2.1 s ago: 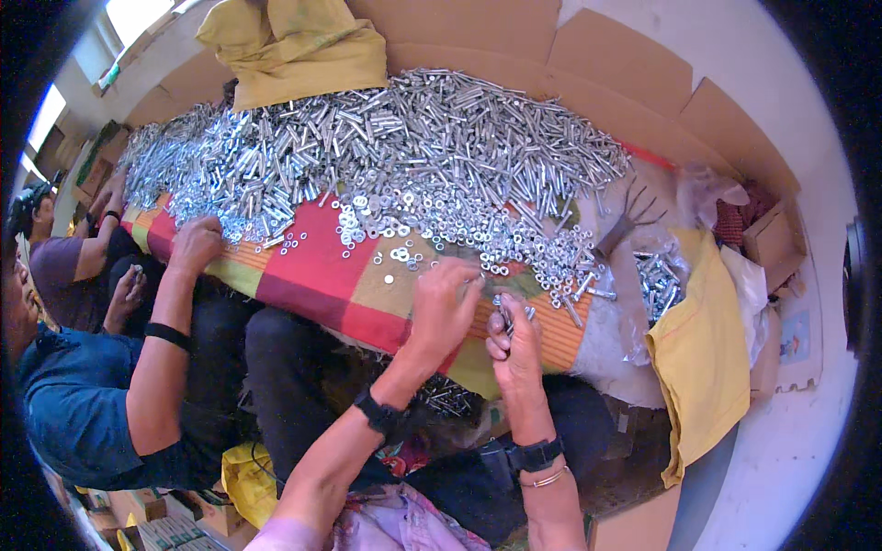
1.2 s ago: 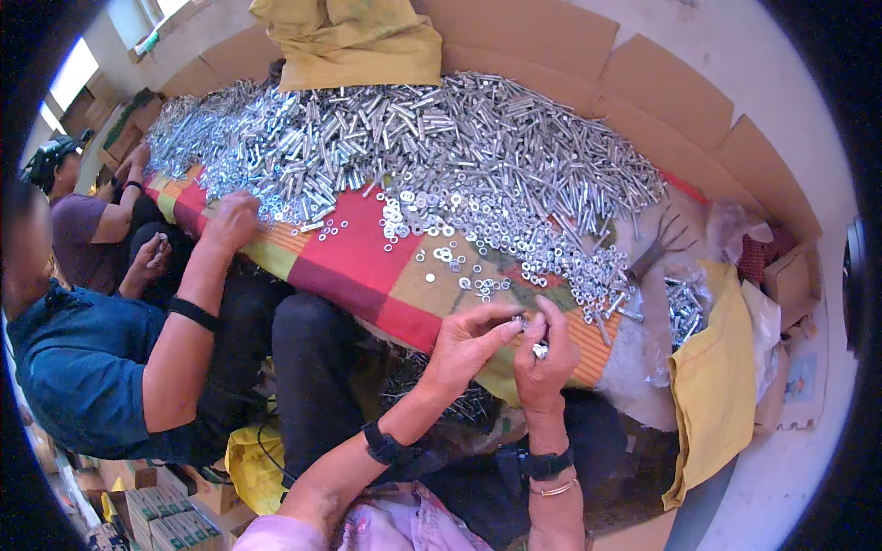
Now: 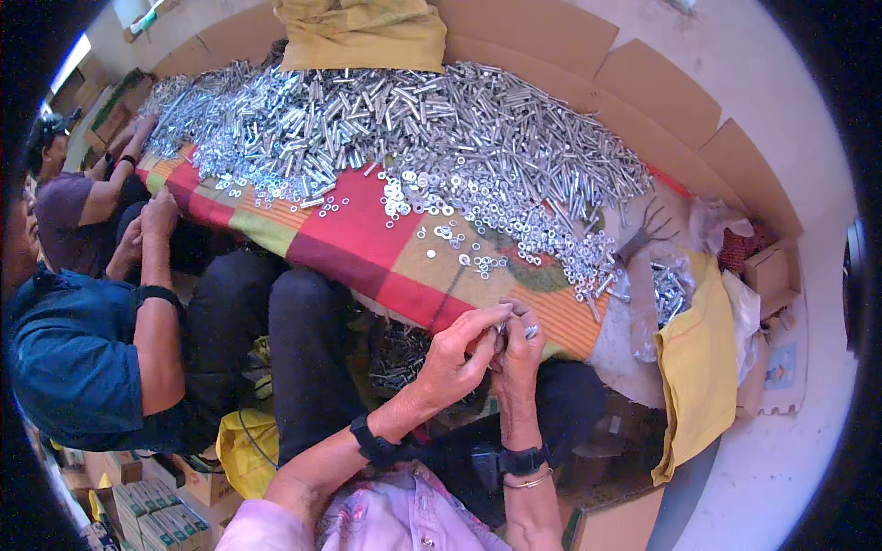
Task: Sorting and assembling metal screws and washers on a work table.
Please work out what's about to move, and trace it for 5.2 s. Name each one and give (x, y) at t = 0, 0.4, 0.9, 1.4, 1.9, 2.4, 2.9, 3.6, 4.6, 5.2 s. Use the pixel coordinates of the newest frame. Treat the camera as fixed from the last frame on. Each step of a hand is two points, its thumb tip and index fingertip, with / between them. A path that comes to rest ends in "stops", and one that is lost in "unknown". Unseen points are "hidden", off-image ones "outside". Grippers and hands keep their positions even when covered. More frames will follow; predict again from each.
bunch of steel bolts: (525, 331) (508, 327) (532, 312) (538, 310) (526, 329) (506, 353) (535, 336) (512, 375) (505, 271) (494, 278)
small hex nut: hidden hidden hidden (526, 290) (499, 310) hidden hidden hidden hidden hidden
left hand: (492, 332)/(504, 311) (455, 300)/(461, 285) (515, 250)/(512, 240) (517, 289)/(517, 284) (497, 313)/(502, 316) (498, 330)/(501, 321) (501, 332)/(514, 307) (397, 262)/(405, 253) (339, 136)/(335, 125) (362, 185)/(355, 175)
right hand: (508, 312)/(505, 304) (513, 309)/(501, 307) (537, 295)/(526, 295) (547, 294)/(538, 285) (506, 311)/(499, 305) (508, 327)/(499, 340) (523, 311)/(518, 305) (503, 350)/(489, 340) (504, 258)/(483, 255) (494, 259)/(472, 258)

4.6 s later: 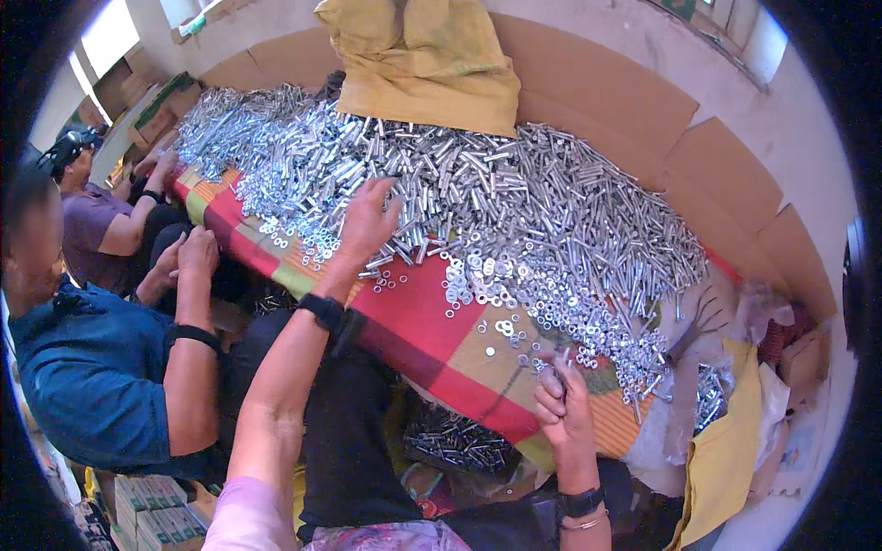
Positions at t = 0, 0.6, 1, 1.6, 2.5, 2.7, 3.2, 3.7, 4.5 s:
bunch of steel bolts: (561, 375) (549, 381) (539, 382) (516, 390) (545, 387) (545, 386) (536, 387) (548, 373) (560, 395)
metal anchor sleeve: hidden hidden (438, 258) (495, 360) hidden hidden hidden hidden hidden
flat metal washer: (489, 350) (489, 350) (489, 350) hidden hidden hidden hidden (515, 357) hidden
left hand: (399, 199)/(395, 185) (420, 256)/(413, 243) (443, 277)/(439, 267) (486, 349)/(503, 347) (502, 332)/(502, 325) (498, 331)/(499, 326) (505, 342)/(499, 340) (509, 365)/(504, 362) (517, 381)/(519, 368)
right hand: (562, 362)/(541, 355) (552, 362)/(530, 359) (544, 365)/(532, 360) (518, 378)/(507, 374) (547, 365)/(535, 364) (550, 364)/(542, 366) (539, 366)/(527, 366) (534, 360)/(527, 353) (563, 374)/(558, 373)

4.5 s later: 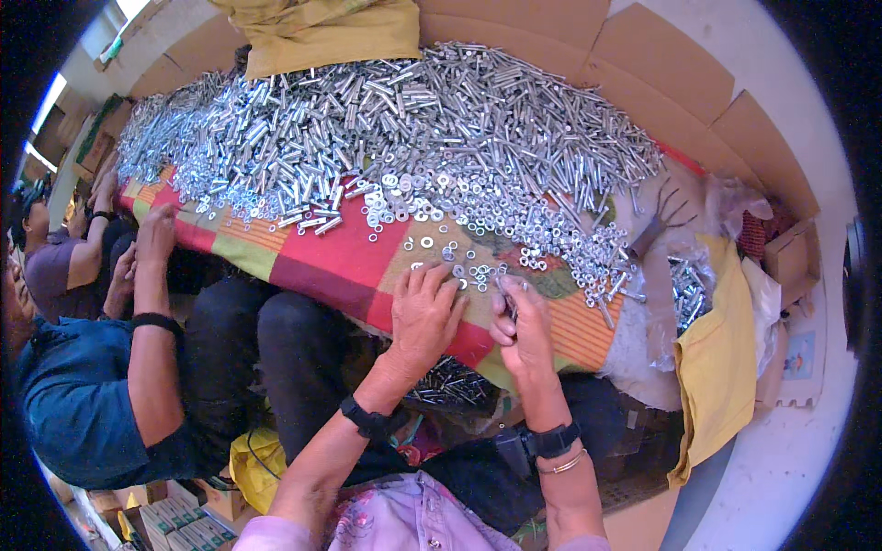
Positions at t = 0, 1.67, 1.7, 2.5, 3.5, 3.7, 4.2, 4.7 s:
bunch of steel bolts: (510, 304) (537, 309) (539, 307) (526, 311) (549, 316) (531, 319) (485, 366) (490, 396)
small hex nut: hidden hidden hidden (515, 291) (516, 315) hidden hidden hidden
left hand: (460, 297)/(459, 283) (512, 287)/(513, 272) (513, 278)/(513, 263) (508, 299)/(507, 283) (510, 327)/(515, 305) (505, 331)/(512, 309) (451, 350)/(455, 322) (440, 369)/(448, 351)
right hand: (508, 280)/(503, 281) (541, 289)/(529, 291) (545, 289)/(533, 290) (528, 292)/(518, 295) (532, 301)/(530, 288) (518, 303)/(510, 304) (493, 347)/(476, 346) (489, 373)/(486, 363)

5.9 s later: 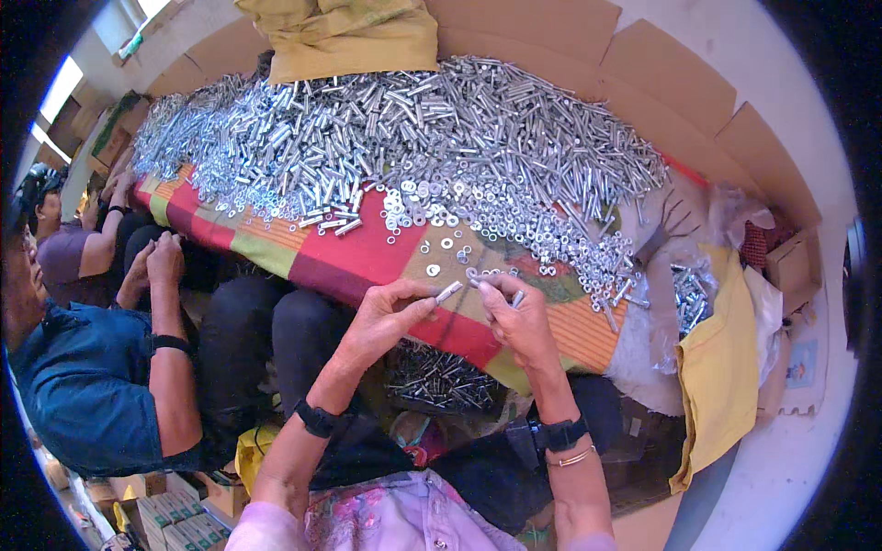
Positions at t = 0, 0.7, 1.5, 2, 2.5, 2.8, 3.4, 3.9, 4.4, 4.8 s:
bunch of steel bolts: (504, 293) (495, 296) (505, 302) (513, 299) (512, 307) (527, 304) (531, 303) (523, 302) (518, 319) (535, 318)
flat metal washer: (446, 244) (446, 244) hidden hidden (503, 287) hidden hidden hidden hidden hidden
small hex nut: hidden hidden hidden hidden hidden hidden hidden (513, 278) (501, 299) (506, 316)
left hand: (433, 304)/(440, 295) (440, 250)/(439, 237) (469, 268)/(468, 254) (469, 257)/(466, 250) (497, 292)/(498, 282) (496, 253)/(496, 239) (499, 242)/(495, 233) (509, 288)/(509, 281) (495, 307)/(503, 292) (500, 324)/(511, 304)
right hand: (484, 287)/(473, 288) (498, 273)/(481, 279) (504, 277)/(497, 288) (511, 277)/(505, 277) (514, 287)/(508, 289) (528, 283)/(519, 286) (536, 281)/(524, 282) (530, 280)/(521, 282) (513, 294)/(512, 285) (525, 296)/(530, 282)

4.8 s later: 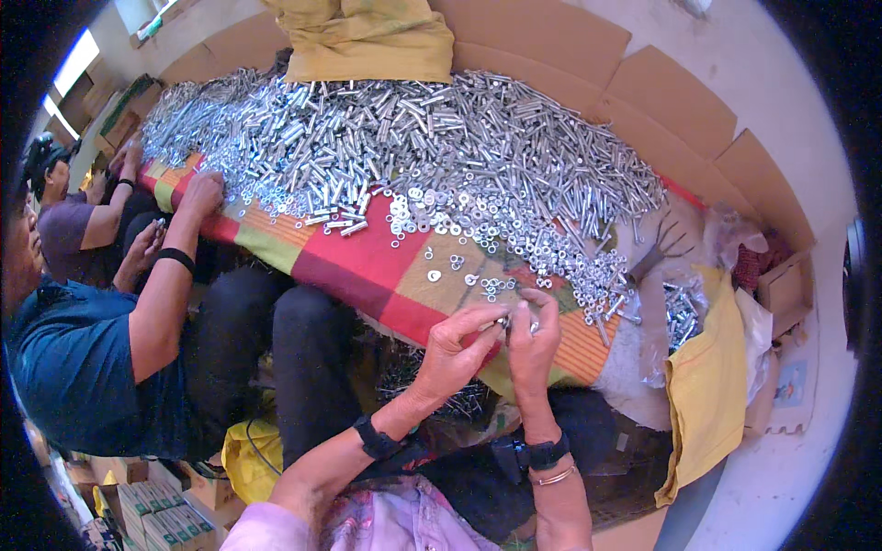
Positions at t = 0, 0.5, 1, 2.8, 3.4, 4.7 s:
bunch of steel bolts: (529, 326) (515, 343) (497, 364) (488, 302) (492, 307) (494, 297)
left hand: (496, 330)/(507, 311) (489, 361)/(500, 343) (427, 340)/(434, 317) (381, 204)/(377, 198) (372, 199)/(381, 191) (401, 315)/(404, 303)
right hand: (521, 305)/(526, 292) (495, 337)/(486, 338) (491, 350)/(487, 341) (486, 287)/(471, 287) (491, 283)/(473, 287) (500, 291)/(490, 285)

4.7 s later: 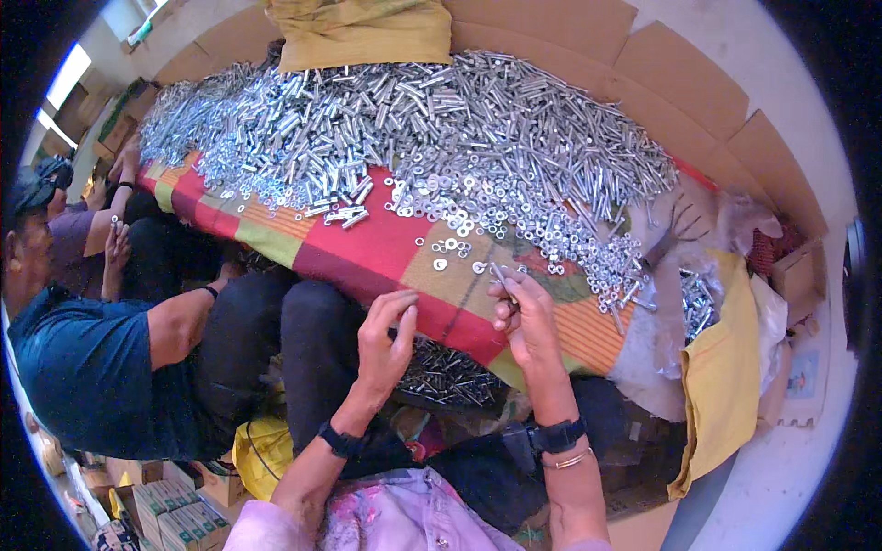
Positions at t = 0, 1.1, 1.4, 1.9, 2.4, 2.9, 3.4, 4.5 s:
bunch of steel bolts: (504, 285) (577, 319) (554, 312) (501, 333) (462, 361) (462, 362) (450, 356) (497, 301)
metal anchor sleeve: hidden hidden hidden (447, 388) (425, 373) (433, 364) hidden hidden
flat metal washer: (440, 263) (440, 263) (440, 263) (440, 263) (440, 263) (440, 263) (440, 263) (482, 273)
left hand: (408, 307)/(410, 294) (411, 393)/(409, 383) (403, 389)/(405, 380) (438, 390)/(442, 395) (412, 378)/(422, 375) (420, 371)/(427, 367) (434, 350)/(440, 345) (477, 289)/(479, 273)
right hand: (511, 279)/(501, 272) (591, 314)/(579, 313) (578, 314)/(566, 313) (518, 326)/(505, 332) (464, 354)/(460, 362) (450, 367)/(446, 367) (449, 336)/(438, 349) (500, 283)/(491, 289)

